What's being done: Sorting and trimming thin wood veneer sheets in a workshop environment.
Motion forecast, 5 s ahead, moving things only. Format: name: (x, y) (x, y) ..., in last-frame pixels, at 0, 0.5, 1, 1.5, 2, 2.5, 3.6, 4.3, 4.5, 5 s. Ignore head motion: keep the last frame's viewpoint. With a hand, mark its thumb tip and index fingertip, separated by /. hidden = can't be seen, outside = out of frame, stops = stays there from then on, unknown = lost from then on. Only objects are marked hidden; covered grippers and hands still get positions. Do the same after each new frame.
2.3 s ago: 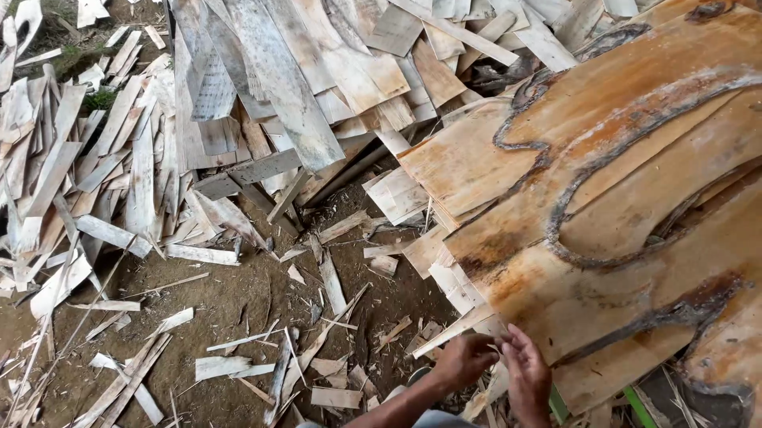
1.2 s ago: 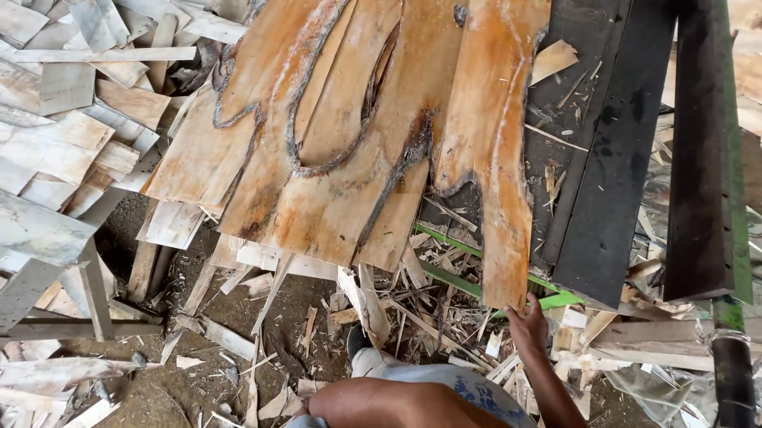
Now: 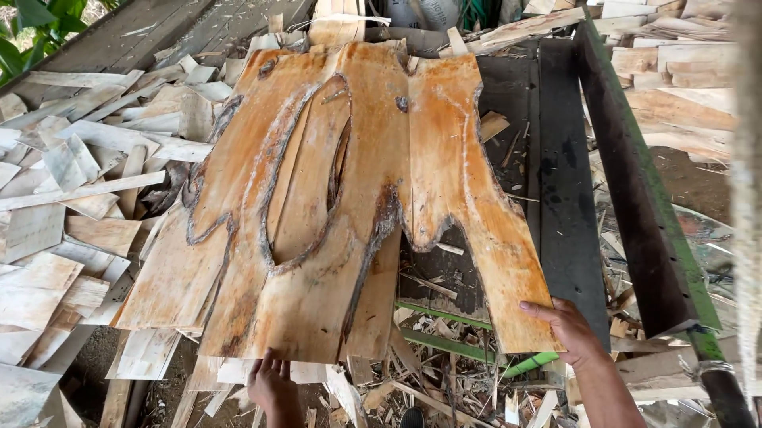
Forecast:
large veneer sheet with oval hole: (369, 196) (417, 229) (450, 234) (446, 239) (458, 227) (424, 271) (459, 240) (451, 227) (446, 231) (450, 225)
green cutter blade lever with black handle: (649, 202) (649, 202) (649, 202) (649, 202) (653, 230) (693, 212) (624, 224) (639, 224) (639, 225) (633, 226)
right hand: (523, 307)/(526, 308) (588, 392)/(578, 385) outside outside outside/(684, 413) outside/(749, 405) outside/(667, 399) (654, 420)/(668, 386) (662, 424)/(677, 389) (656, 423)/(682, 398)

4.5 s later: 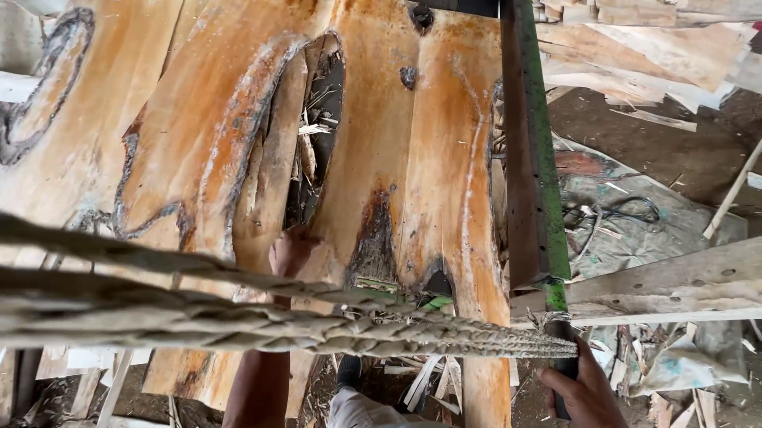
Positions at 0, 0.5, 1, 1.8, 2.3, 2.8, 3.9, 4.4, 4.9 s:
large veneer sheet with oval hole: (351, 184) (359, 175) (361, 162) (357, 164) (361, 158) (370, 142) (367, 139) (359, 151) (368, 162)
green cutter blade lever with black handle: (538, 190) (539, 193) (538, 197) (528, 192) (533, 190) (535, 198) (514, 190) (523, 196) (537, 194)
left hand: (329, 216)/(315, 204) (338, 211)/(328, 209) (334, 207)/(325, 205) (333, 208)/(320, 200) (342, 192)/(327, 191) (350, 181)/(337, 179) (406, 197)/(394, 175) (405, 246)/(393, 215) (341, 220)/(315, 199)
right hand: (538, 369)/(556, 333) (533, 369)/(559, 342) (534, 378)/(555, 349) (527, 372)/(545, 347) (530, 372)/(559, 347) (527, 390)/(551, 365) (506, 365)/(524, 353) (514, 377)/(531, 358) (510, 385)/(516, 372)

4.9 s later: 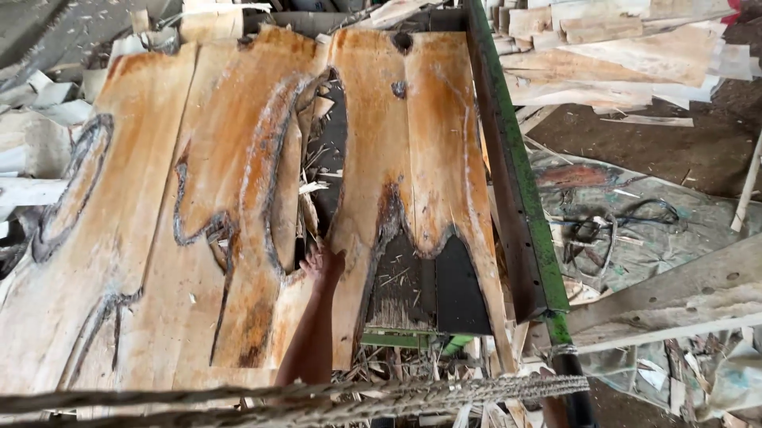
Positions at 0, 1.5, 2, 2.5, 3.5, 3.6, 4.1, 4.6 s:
large veneer sheet with oval hole: (360, 190) (372, 209) (365, 221) (351, 221) (357, 223) (365, 226) (374, 232) (380, 239)
left hand: (343, 249)/(316, 232) (352, 304)/(348, 301) (409, 278)/(397, 277) (361, 329)/(348, 312) (327, 335)/(318, 334) (331, 331)/(322, 331) (341, 319)/(335, 323) (352, 347)/(335, 363)

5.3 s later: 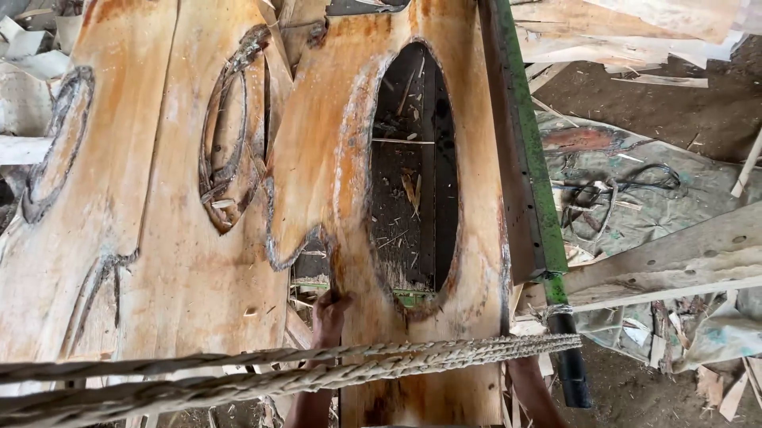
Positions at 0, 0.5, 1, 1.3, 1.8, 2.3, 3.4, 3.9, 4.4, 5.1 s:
large veneer sheet with oval hole: (399, 208) (400, 203) (401, 204) (399, 201) (397, 193) (391, 190) (397, 186) (391, 189) (397, 191) (396, 199)
green cutter blade lever with black handle: (536, 178) (536, 178) (537, 169) (517, 176) (521, 180) (530, 181) (525, 177) stops
narrow forked veneer piece: hidden hidden hidden hidden hidden hidden (493, 182) (485, 192) (548, 188) (560, 189)
left hand: (351, 296)/(341, 308) (353, 295)/(345, 304) (351, 298)/(344, 306) (353, 296)/(347, 303) (351, 284)/(347, 287) (349, 280)/(346, 279) (370, 294)/(355, 280) (459, 325)/(431, 282) (449, 312)/(429, 282) (374, 303)/(343, 290)
right hand: (502, 352)/(499, 355) (505, 342)/(504, 336) (572, 345)/(564, 325) (533, 354)/(541, 330) (532, 366)/(550, 345) (534, 413)/(552, 392) (540, 353)/(537, 342) (489, 292)/(478, 293) (536, 311)/(527, 316) (577, 311)/(581, 329)

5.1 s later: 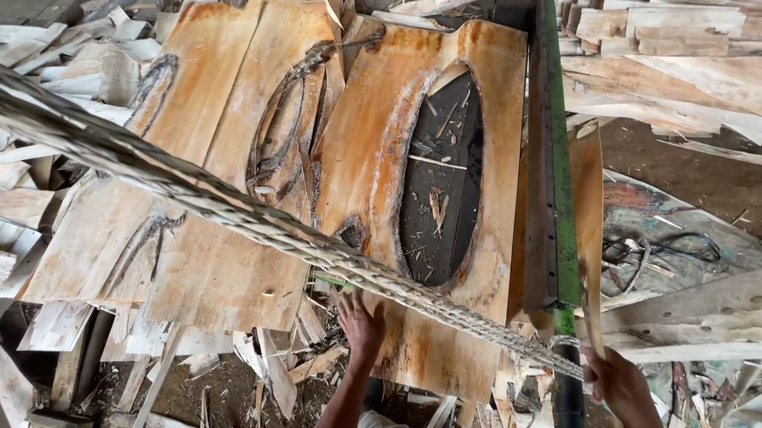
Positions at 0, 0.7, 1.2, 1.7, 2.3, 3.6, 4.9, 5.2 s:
narrow forked veneer piece: (586, 214) (640, 233) (641, 241) (654, 253) (620, 241) (376, 153) (228, 143) (211, 184)
left hand: (387, 298)/(360, 280) (637, 396)/(631, 357) (618, 337)/(631, 294) (607, 344)/(596, 351) (620, 362)/(605, 362) (395, 193)/(397, 194) (341, 279)/(348, 281) (374, 295)/(370, 304)
right hand: (588, 348)/(590, 368) (589, 412)/(588, 406) outside outside (636, 293)/(629, 294) (492, 249)/(486, 234) unknown

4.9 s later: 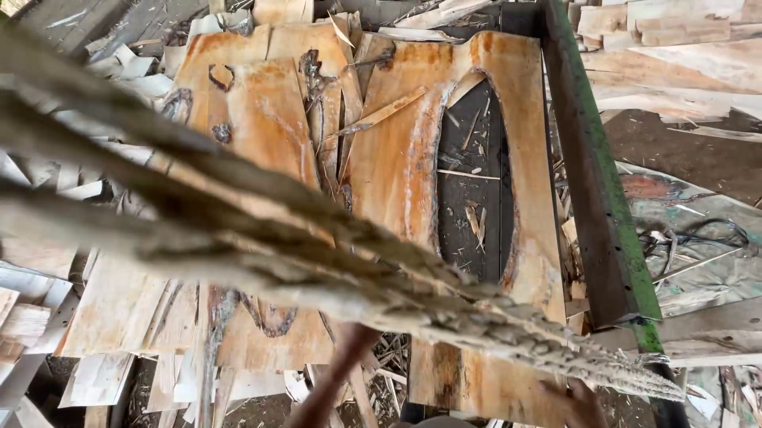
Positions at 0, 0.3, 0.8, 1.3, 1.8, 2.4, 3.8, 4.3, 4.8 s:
large veneer sheet with oval hole: hidden (456, 212) (455, 217) (460, 214) (456, 210) (453, 210) (453, 221) (456, 215) (422, 217)
narrow forked veneer piece: (268, 196) (256, 246) stops
left hand: (377, 310)/(384, 310) (413, 323)/(409, 331) (398, 319)/(395, 315) (412, 332)/(409, 326) (413, 343)/(414, 339) (408, 341)/(408, 338) (394, 295)/(406, 288) (449, 269)/(444, 250) (344, 285)/(380, 254)

